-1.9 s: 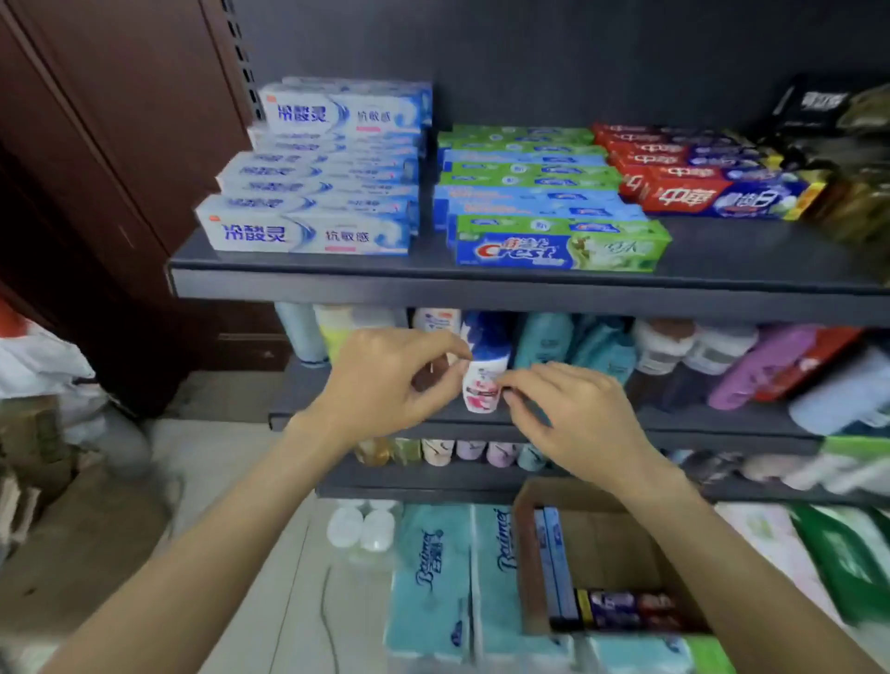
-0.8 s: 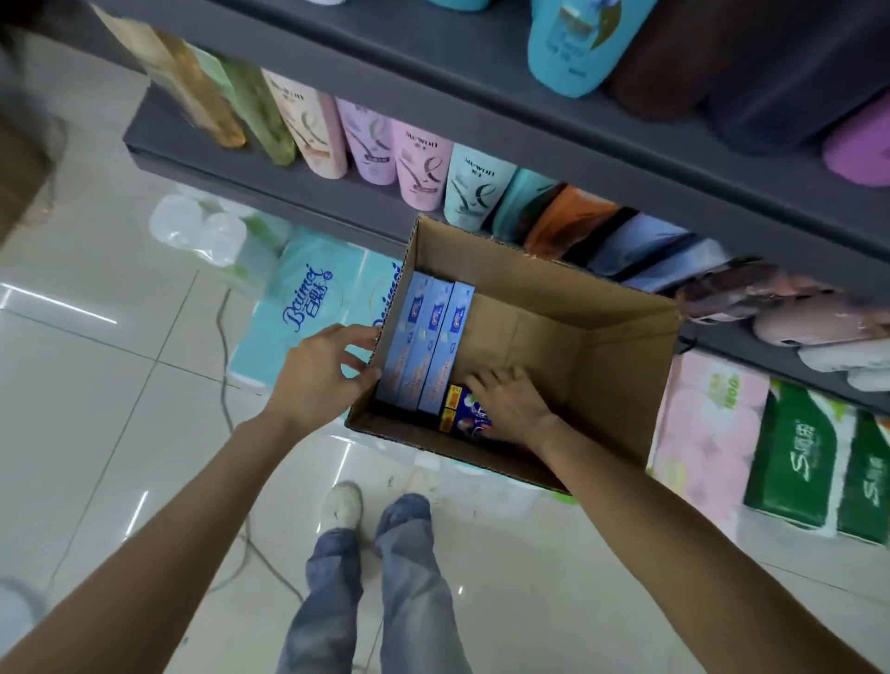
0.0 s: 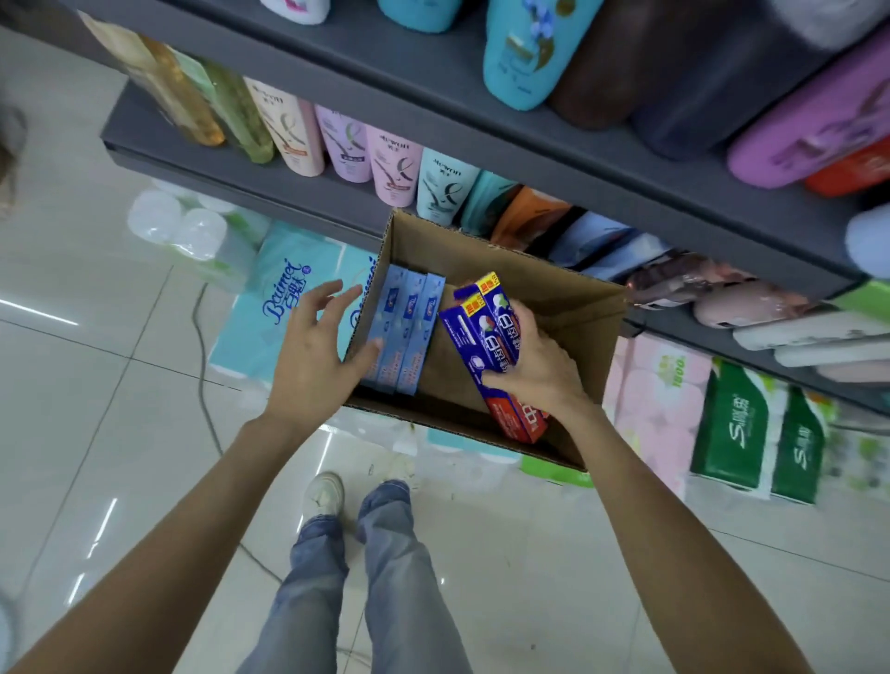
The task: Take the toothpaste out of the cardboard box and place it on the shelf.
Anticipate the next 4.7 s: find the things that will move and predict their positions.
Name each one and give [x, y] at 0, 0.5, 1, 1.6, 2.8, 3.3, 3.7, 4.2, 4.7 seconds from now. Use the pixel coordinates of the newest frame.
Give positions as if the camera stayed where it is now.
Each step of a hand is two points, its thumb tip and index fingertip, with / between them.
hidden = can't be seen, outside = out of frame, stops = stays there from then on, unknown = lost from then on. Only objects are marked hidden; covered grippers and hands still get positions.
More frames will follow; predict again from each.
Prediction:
red and blue toothpaste box: [513, 350] [523, 301] [462, 373] hidden hidden hidden hidden hidden hidden
red and blue toothpaste box: [491, 368] [448, 293] [347, 221] hidden hidden hidden hidden hidden hidden
left hand: [374, 343]/[356, 293] [545, 397]/[455, 266] unknown
right hand: [475, 376]/[507, 301] [627, 278]/[584, 232] [570, 333]/[556, 61] unknown

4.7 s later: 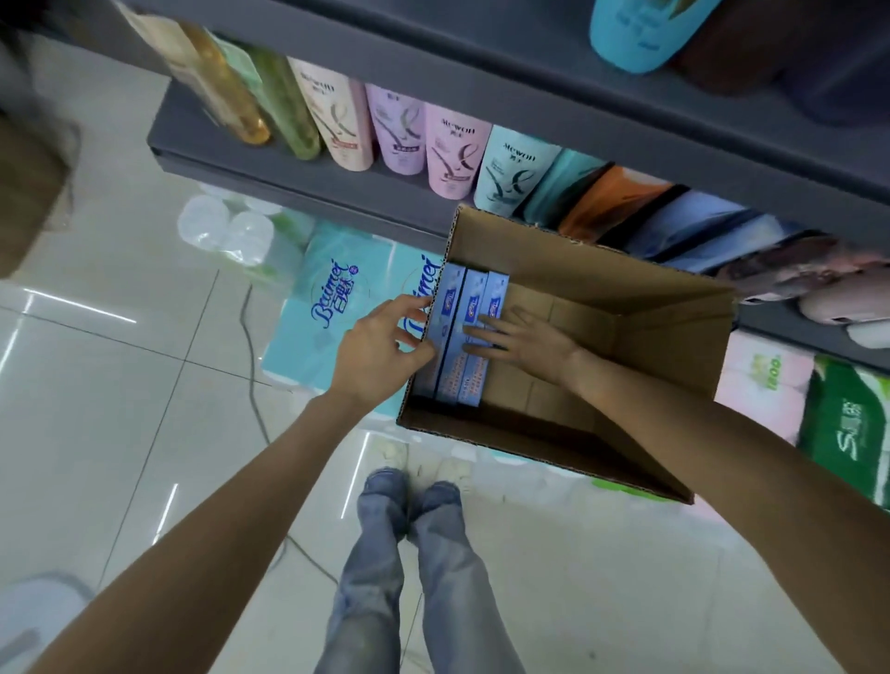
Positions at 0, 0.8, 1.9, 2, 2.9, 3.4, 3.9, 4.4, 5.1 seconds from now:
blue Crest toothpaste box: [484, 339] [531, 363] hidden hidden hidden hidden hidden hidden hidden
blue Crest toothpaste box: [462, 335] [520, 347] hidden hidden hidden hidden hidden hidden hidden
left hand: [433, 340]/[432, 302] [438, 338]/[428, 301] [627, 300]/[611, 162] [612, 277]/[586, 106] unknown
right hand: [517, 346]/[467, 345] [534, 370]/[503, 341] unknown

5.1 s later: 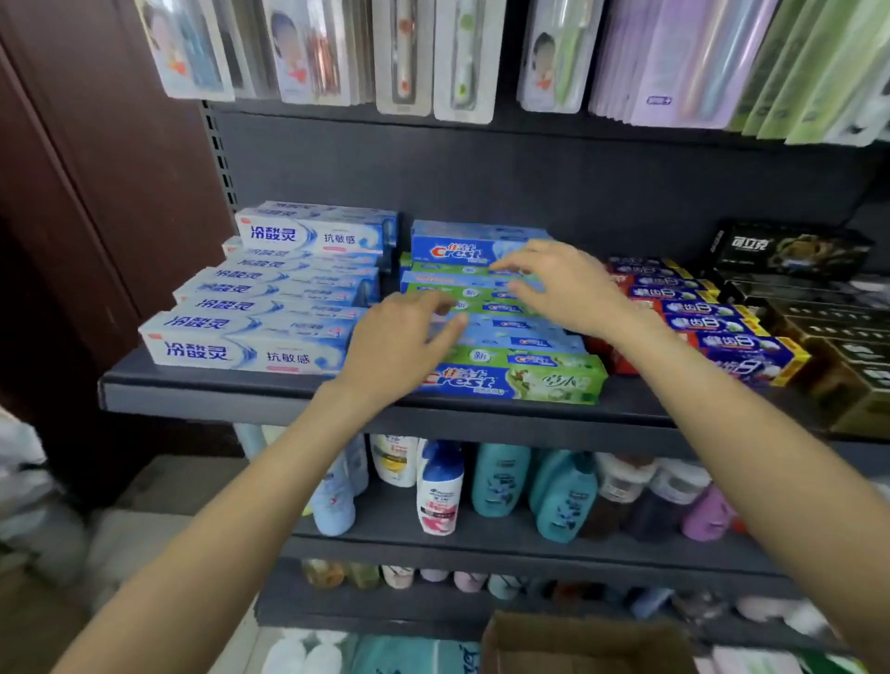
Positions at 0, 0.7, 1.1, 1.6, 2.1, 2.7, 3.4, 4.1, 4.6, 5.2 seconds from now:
blue Crest toothpaste box: outside outside outside outside outside [638, 628] [483, 267] [519, 275] stops
stack of white and blue toothpaste boxes: [285, 295] [285, 295] [285, 295] [285, 295] [285, 295] [285, 295] [285, 295] [285, 295] [285, 295] [306, 299]
left hand: [466, 310]/[455, 294] outside/[499, 662] outside/[500, 673] outside outside/[497, 673] [590, 629]/[565, 573] [458, 376]/[445, 315] [267, 279]/[283, 254] [258, 215]/[241, 174] [272, 236]/[262, 201]
right hand: [511, 277]/[492, 262] outside outside outside outside [685, 659]/[662, 593] [507, 267]/[495, 245] [390, 276]/[378, 263] [360, 214]/[390, 213] [342, 211]/[372, 213]

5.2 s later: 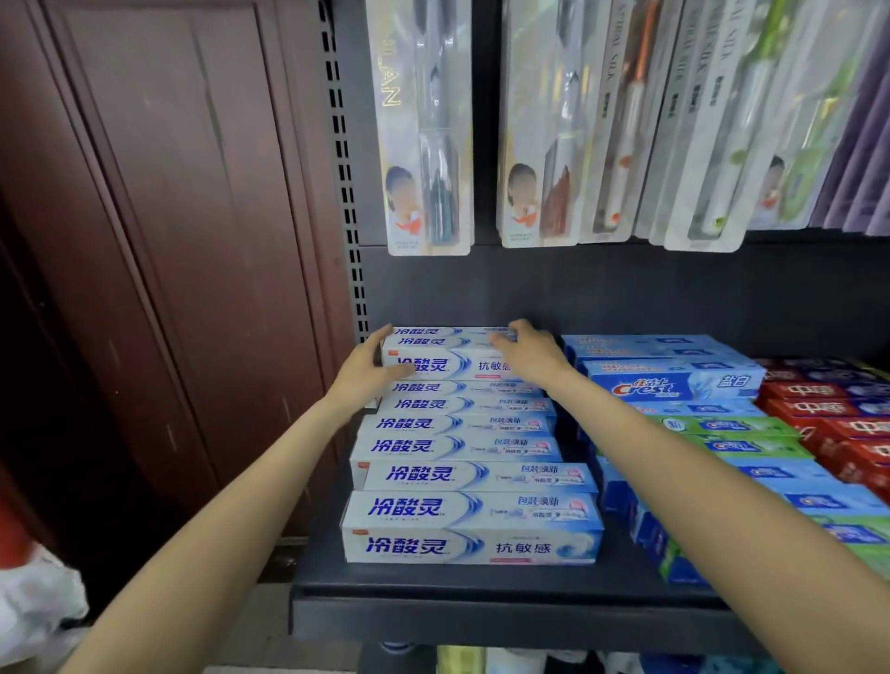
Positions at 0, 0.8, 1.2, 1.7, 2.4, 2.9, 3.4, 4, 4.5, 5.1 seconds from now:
stack of white and blue toothpaste boxes: [462, 434] [462, 435] [460, 437] [461, 437] [458, 434] [456, 448] [446, 451] [445, 452] [445, 449] [446, 443]
left hand: [415, 362]/[393, 323] [413, 371]/[365, 324] [401, 377]/[368, 328] [384, 406]/[364, 369] [410, 422]/[393, 378] [386, 480]/[376, 411] [412, 560]/[395, 436] [404, 558]/[384, 418] [401, 557]/[395, 424] [468, 557]/[465, 433]
right hand: [490, 330]/[509, 325] [481, 338]/[498, 323] [474, 339]/[499, 321] [511, 385]/[524, 357] [472, 409]/[488, 376] [523, 471]/[520, 406] [484, 561]/[486, 443] [470, 552]/[485, 428] [479, 470]/[498, 408] [465, 420]/[494, 380]

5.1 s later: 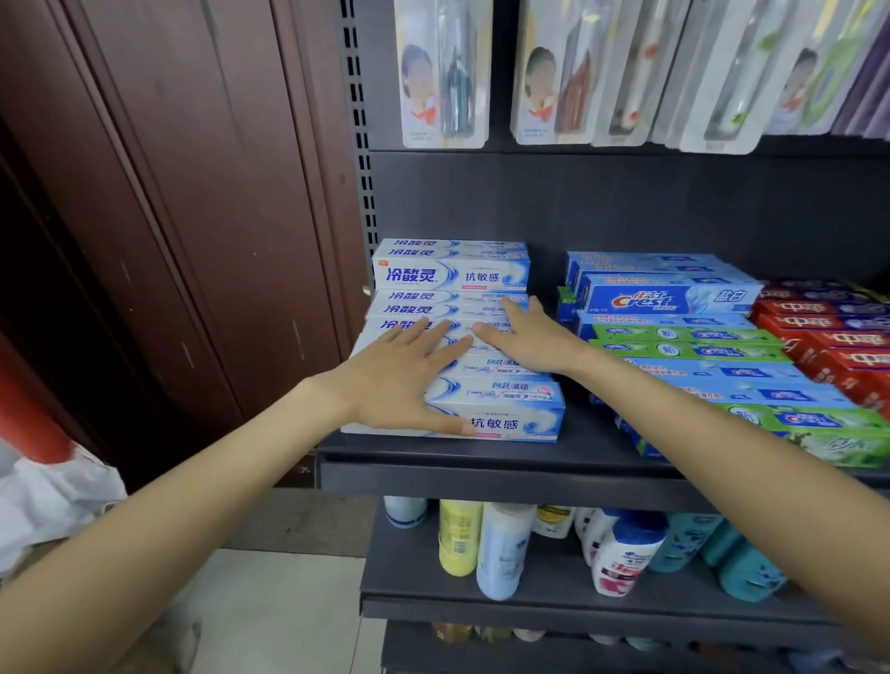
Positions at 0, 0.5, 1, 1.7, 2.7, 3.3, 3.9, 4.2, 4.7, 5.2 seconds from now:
blue Crest toothpaste box: [672, 295] [672, 295] [672, 295] [672, 295] [672, 295] [672, 295] [672, 295] [645, 293] [650, 298] [641, 296]
row of green and blue Crest toothpaste boxes: [723, 382] [723, 382] [723, 382] [723, 382] [723, 382] [699, 382] stops
left hand: [472, 430]/[472, 333] [432, 332]/[405, 282] [405, 330]/[397, 306] [541, 432]/[518, 350] [662, 386]/[613, 306] [693, 428]/[643, 337] [647, 304]/[590, 250] [614, 295]/[579, 249] [635, 304]/[589, 241] [623, 297]/[588, 243]
right hand: [472, 322]/[500, 290] [474, 323]/[504, 292] [467, 327]/[494, 295] [684, 452]/[638, 359] [769, 415]/[724, 337] [737, 384]/[715, 355] [706, 299]/[722, 239] [686, 298]/[693, 246] [680, 262]/[698, 249] [666, 265]/[680, 256]

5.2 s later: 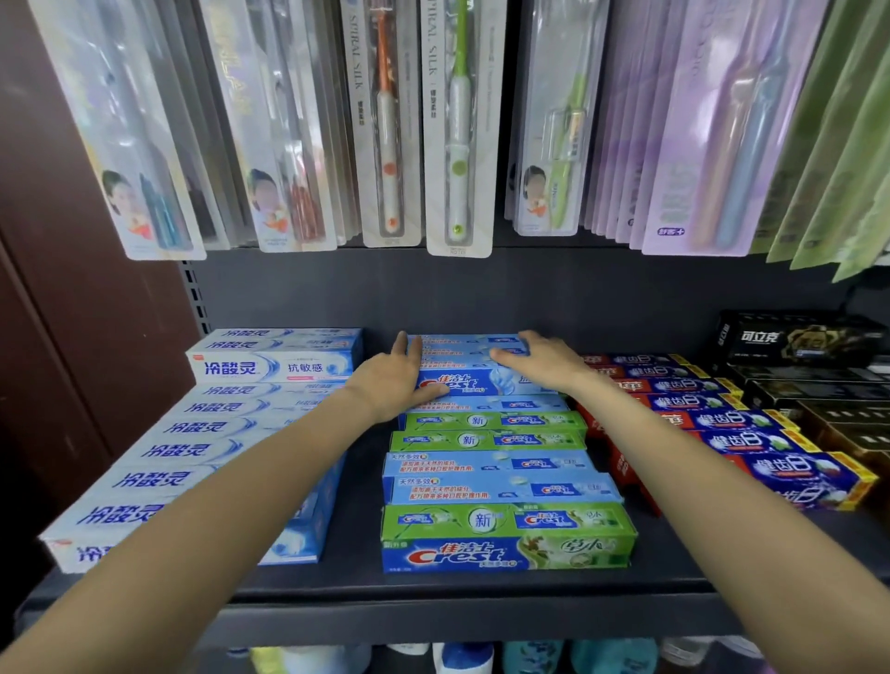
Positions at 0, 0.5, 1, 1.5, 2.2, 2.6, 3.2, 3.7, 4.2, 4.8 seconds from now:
left hand: [446, 383]/[419, 328] [443, 384]/[426, 329] [442, 384]/[419, 330] [445, 388]/[420, 334] [444, 387]/[424, 332] [441, 389]/[421, 332] [437, 392]/[406, 324] [445, 411]/[413, 341] [490, 509]/[458, 423] [485, 561]/[450, 432]
right hand: [488, 350]/[517, 337] [489, 349]/[520, 328] [484, 349]/[516, 329] [494, 349]/[511, 330] [494, 350]/[506, 336] [493, 350]/[507, 334] [492, 354]/[511, 332] [484, 371]/[513, 339] [535, 444]/[547, 395] [499, 459]/[519, 411]

